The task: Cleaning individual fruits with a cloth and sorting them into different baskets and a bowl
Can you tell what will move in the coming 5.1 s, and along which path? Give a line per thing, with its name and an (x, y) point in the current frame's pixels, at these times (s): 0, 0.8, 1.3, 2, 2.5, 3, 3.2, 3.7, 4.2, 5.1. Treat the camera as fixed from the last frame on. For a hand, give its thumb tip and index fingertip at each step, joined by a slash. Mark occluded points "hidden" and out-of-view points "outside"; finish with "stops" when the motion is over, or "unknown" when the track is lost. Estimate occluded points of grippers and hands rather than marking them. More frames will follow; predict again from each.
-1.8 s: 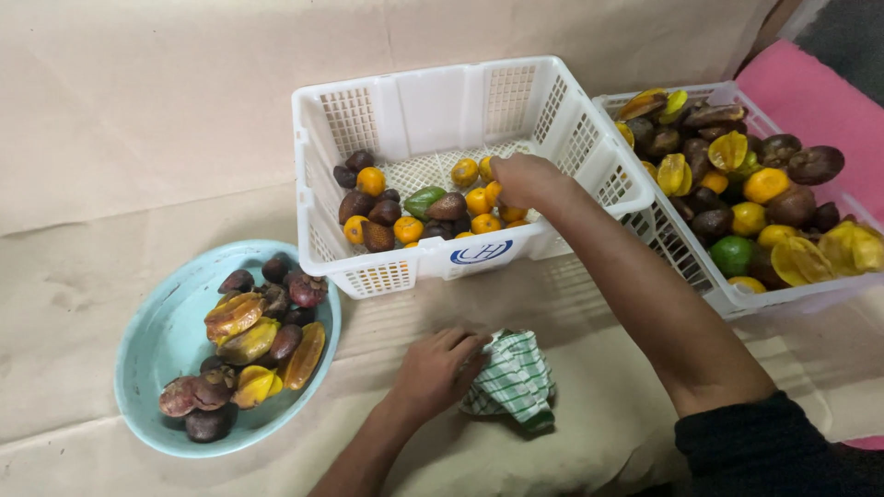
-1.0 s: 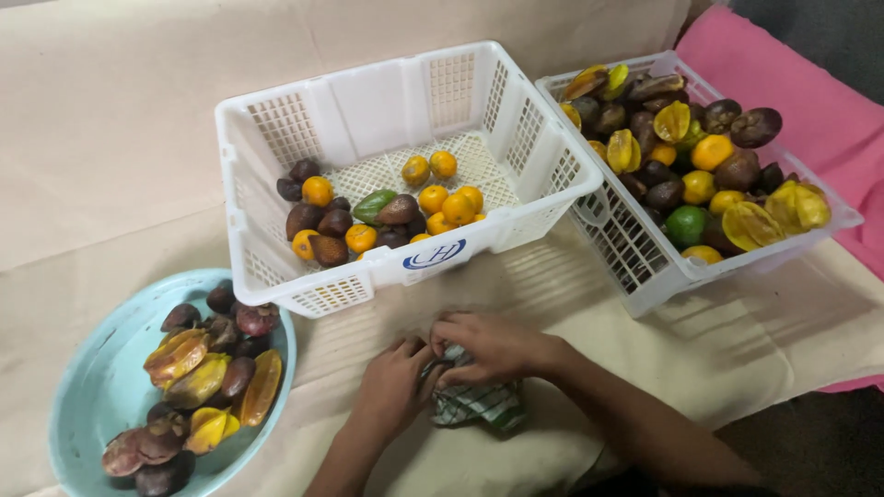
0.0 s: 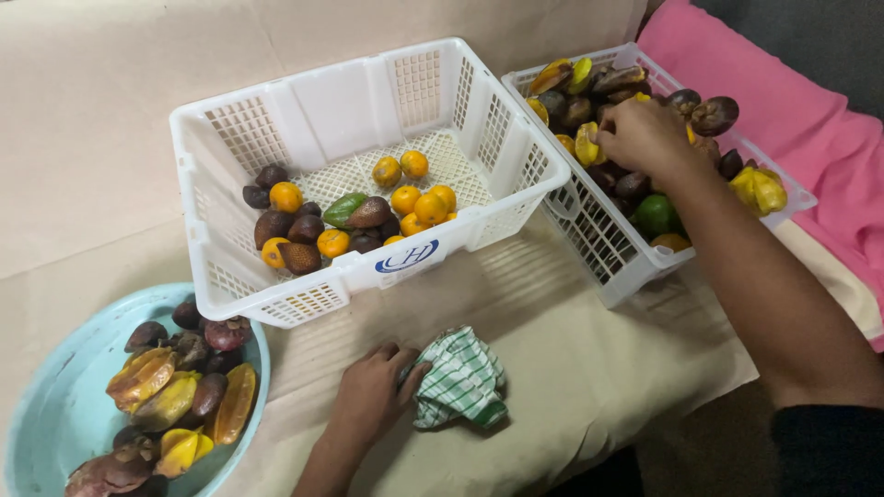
yellow-orange starfruit: (590, 144) (562, 113) (387, 319) (397, 333) (402, 320) (400, 322) (398, 324) (397, 322) (391, 327) (402, 327)
left hand: (427, 367)/(416, 366) (423, 357)/(417, 334) (402, 347)/(387, 314) (390, 345)/(375, 312) (403, 346)/(374, 301) (402, 345)/(374, 315) (395, 344)/(375, 319) (403, 347)/(371, 309) (384, 340)/(367, 320) (416, 354)/(378, 302)
right hand: (597, 134)/(604, 140) (581, 117)/(580, 119) (407, 319)/(400, 319) (413, 349)/(398, 301) (419, 338)/(408, 295) (417, 331)/(402, 280) (416, 331)/(403, 295) (417, 337)/(410, 298) (411, 353)/(404, 294) (414, 336)/(408, 311)

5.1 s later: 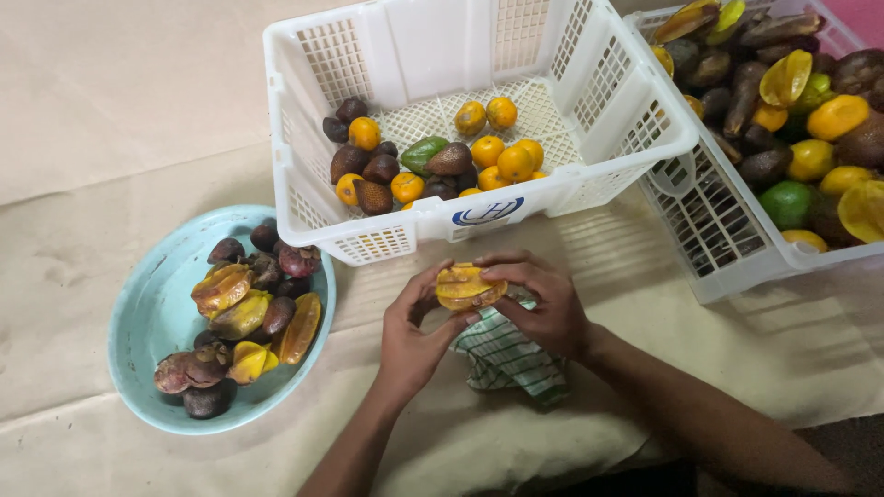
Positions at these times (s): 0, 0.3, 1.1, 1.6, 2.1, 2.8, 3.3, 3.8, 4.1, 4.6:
yellow-orange starfruit: (470, 287) (468, 287) (462, 287) (449, 270) (259, 322) (202, 326) stops
left hand: (482, 318)/(449, 258) (475, 314)/(446, 268) (459, 304)/(438, 270) (473, 311)/(404, 232) (481, 341)/(475, 316) (484, 329)/(487, 302) (490, 317)/(474, 313) stops
right hand: (483, 300)/(482, 272) (488, 298)/(493, 240) (490, 303)/(486, 260) (466, 282)/(452, 258) (276, 325)/(252, 304) (261, 349)/(249, 321) (508, 316)/(506, 307) (491, 318)/(499, 292) (489, 320)/(493, 294) (620, 168)/(622, 163)

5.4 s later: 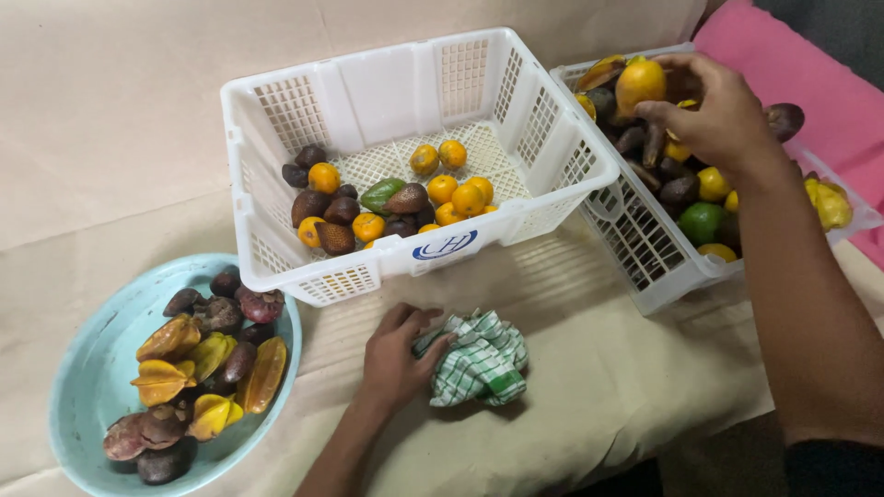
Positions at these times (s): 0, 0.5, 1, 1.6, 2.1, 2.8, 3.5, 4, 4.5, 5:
green and white checked cloth: (475, 360) (475, 360) (475, 360) (468, 354) (444, 364) (461, 375) stops
orange with a brown blemish: (641, 87) (428, 308) (401, 303) (382, 317) (396, 331) (425, 332) (429, 340) stops
left hand: (452, 336)/(441, 314) (423, 329)/(421, 291) (408, 319)/(391, 296) (388, 334)/(373, 294) (401, 352)/(387, 317) (429, 363)/(407, 315) (415, 361)/(408, 321) (426, 364)/(413, 329) (414, 364)/(413, 345) (437, 378)/(407, 314)
right hand: (639, 109)/(652, 65) (457, 320)/(428, 280) (435, 348)/(434, 326) (435, 382)/(418, 362) (431, 365)/(429, 320) (439, 360)/(439, 317) (443, 341)/(427, 319) (435, 369)/(433, 338) (444, 352)/(424, 327) (441, 368)/(430, 315)

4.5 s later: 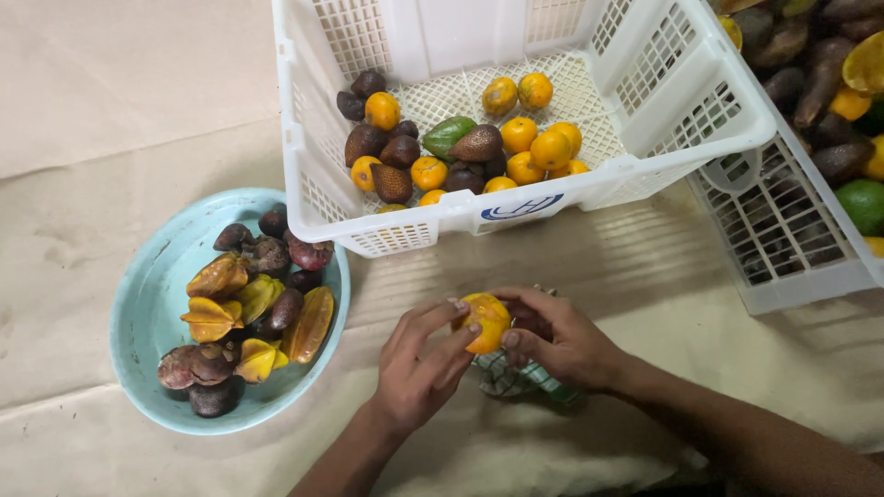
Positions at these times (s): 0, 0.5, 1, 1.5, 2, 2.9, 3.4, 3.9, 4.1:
green and white checked cloth: (525, 363) (525, 363) (525, 334) (530, 333) (519, 316) (531, 342) (521, 326) (558, 354) (533, 334)
orange with a brown blemish: (482, 322) (481, 317) (455, 297) (451, 297) (451, 295) (494, 340) (476, 321) (491, 331) (476, 316)
left hand: (472, 348)/(474, 328) (495, 364)/(467, 286) (467, 327)/(443, 274) (462, 324)/(443, 267) (464, 318)/(437, 266) (501, 371)/(496, 314) (489, 351)/(472, 291) (497, 358)/(485, 310) (488, 346)/(464, 295)
right hand: (506, 336)/(483, 301) (500, 352)/(492, 289) (483, 385)/(480, 337) (475, 377)/(465, 337) (506, 345)/(492, 329) (509, 306)/(490, 297) (511, 338)/(501, 319) (514, 304)/(502, 314) (539, 319)/(519, 298)

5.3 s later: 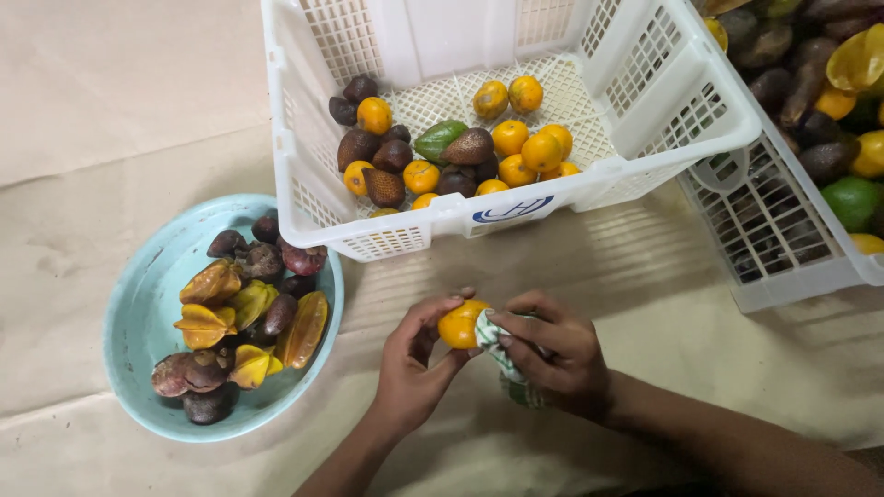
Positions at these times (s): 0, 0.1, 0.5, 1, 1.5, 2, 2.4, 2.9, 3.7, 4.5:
green and white checked cloth: (511, 353) (514, 352) (521, 345) (522, 350) (503, 343) (529, 345) (515, 333) (541, 354) (532, 358) (542, 353)
orange with a brown blemish: (464, 324) (464, 326) (463, 317) (470, 330) (465, 320) (476, 332) (469, 320) (482, 339) (478, 338) (502, 356)
left hand: (478, 348)/(461, 304) (469, 343)/(464, 311) (473, 340)/(452, 299) (467, 344)/(475, 316) (478, 342)/(458, 303) (472, 348)/(469, 316) (477, 344)/(460, 302) (472, 348)/(482, 338) (483, 357)/(467, 311) (497, 371)/(486, 339)
right hand: (510, 336)/(491, 316) (506, 327)/(489, 305) (513, 308)/(495, 294) (496, 301)/(479, 295) (496, 338)/(484, 325) (499, 296)/(482, 291) (501, 344)/(489, 329) (502, 301)/(485, 305) (506, 323)/(479, 312) (510, 305)/(493, 303)

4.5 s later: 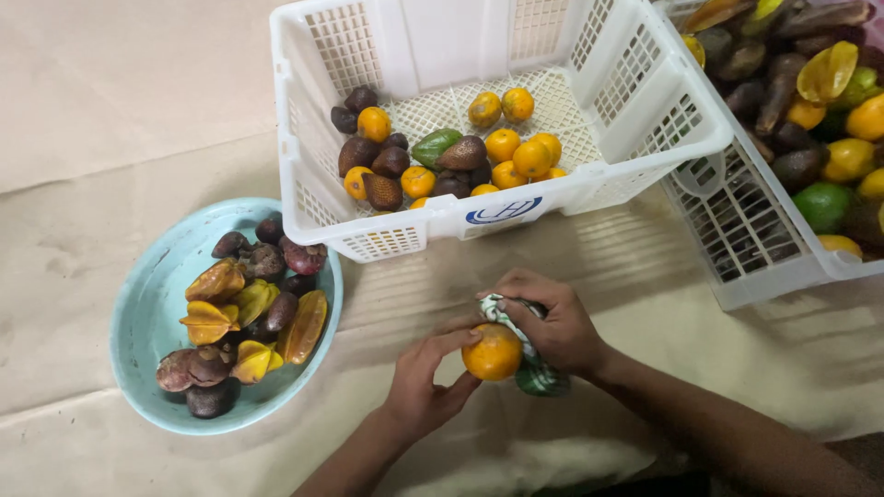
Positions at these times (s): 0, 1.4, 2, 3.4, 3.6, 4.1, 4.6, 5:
green and white checked cloth: (529, 347) (491, 334) (498, 342) stops
orange with a brown blemish: (492, 351) (447, 302) (468, 314) (468, 315) (464, 309) (458, 312) (464, 315) (453, 307)
left hand: (487, 366)/(476, 335) (453, 325)/(438, 295) (463, 326)/(454, 298) (465, 336)/(445, 303) (476, 348)/(428, 274) (473, 342)/(442, 293) (460, 323)/(452, 285) (465, 333)/(435, 285)
right hand: (499, 303)/(483, 301) (476, 329)/(472, 304) (486, 308)/(472, 286) (482, 342)/(464, 285) (486, 338)/(466, 277) (484, 330)/(469, 275) (475, 346)/(463, 286) (473, 351)/(467, 275)

